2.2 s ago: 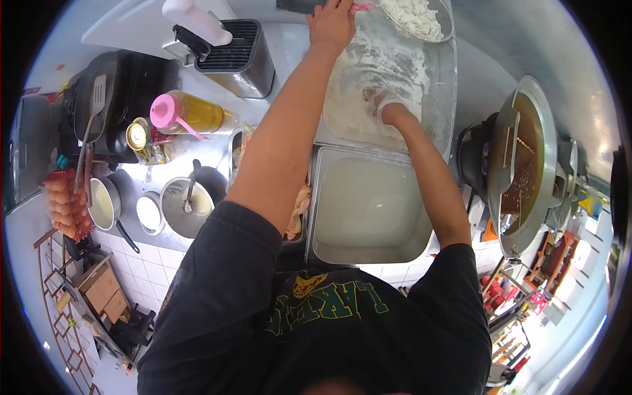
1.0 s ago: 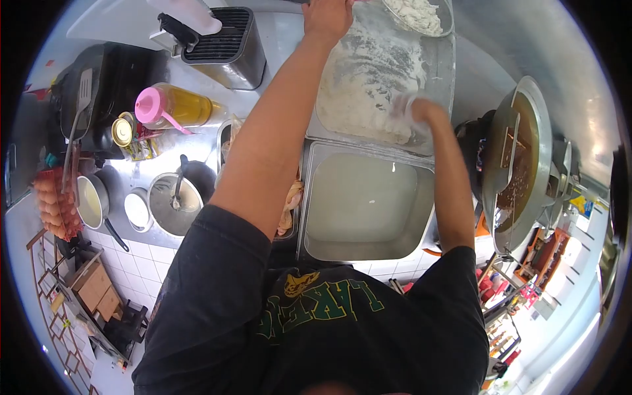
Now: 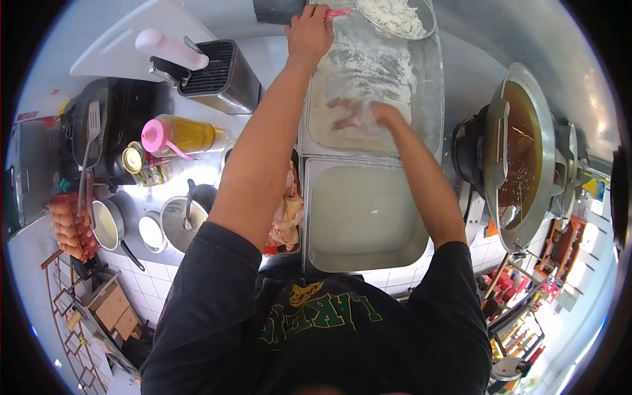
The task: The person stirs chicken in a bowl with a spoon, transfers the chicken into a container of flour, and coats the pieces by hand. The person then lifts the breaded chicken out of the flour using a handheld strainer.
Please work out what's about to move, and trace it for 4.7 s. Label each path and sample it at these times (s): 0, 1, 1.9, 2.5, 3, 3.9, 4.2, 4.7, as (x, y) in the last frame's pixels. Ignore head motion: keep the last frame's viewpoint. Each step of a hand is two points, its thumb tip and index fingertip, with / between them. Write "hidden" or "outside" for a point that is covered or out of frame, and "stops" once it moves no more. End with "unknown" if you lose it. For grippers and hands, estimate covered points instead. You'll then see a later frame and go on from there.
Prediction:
wire strainer with pink handle: (395, 15) (395, 12) (393, 11) (393, 11) (393, 11) (397, 8) (394, 11) (380, 46)
left hand: (334, 18)/(329, 9) (330, 20)/(326, 11) (330, 19)/(326, 11) (330, 19)/(326, 11) (330, 19)/(327, 11) (320, 9)/outside (307, 57)/(301, 43) (233, 270)/(230, 270)
right hand: (335, 114)/(335, 103) (336, 109)/(330, 99) (344, 143)/(347, 116) (334, 141)/(330, 136) (321, 110)/(315, 88) (343, 19)/(329, 21) (362, 31)/(358, 30) (376, 87)/(370, 89)

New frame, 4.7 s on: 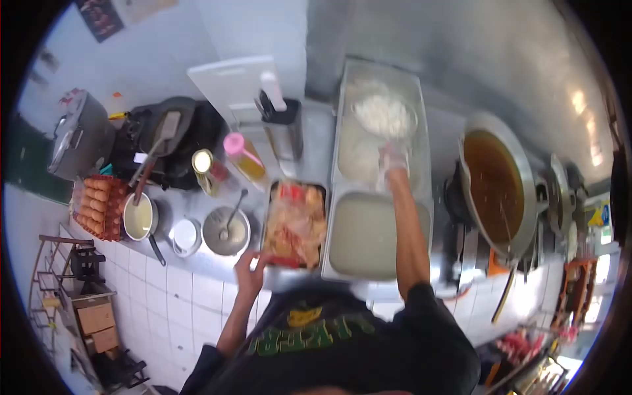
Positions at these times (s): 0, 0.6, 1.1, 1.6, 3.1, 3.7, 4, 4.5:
wire strainer with pink handle: (383, 116) (392, 123) (386, 126) (387, 125) (385, 147) (388, 145) (386, 140) (387, 145)
left hand: (265, 256)/(262, 257) (241, 347)/(235, 350) (248, 332)/(249, 330) (248, 334)/(254, 333) unknown
right hand: (381, 144)/(378, 146) (393, 157)/(390, 157) (387, 168)/(388, 171) (384, 175)/(386, 174) (383, 181)/(387, 176) (383, 178)/(385, 179) (378, 156)/(377, 154) (389, 170)/(386, 160)

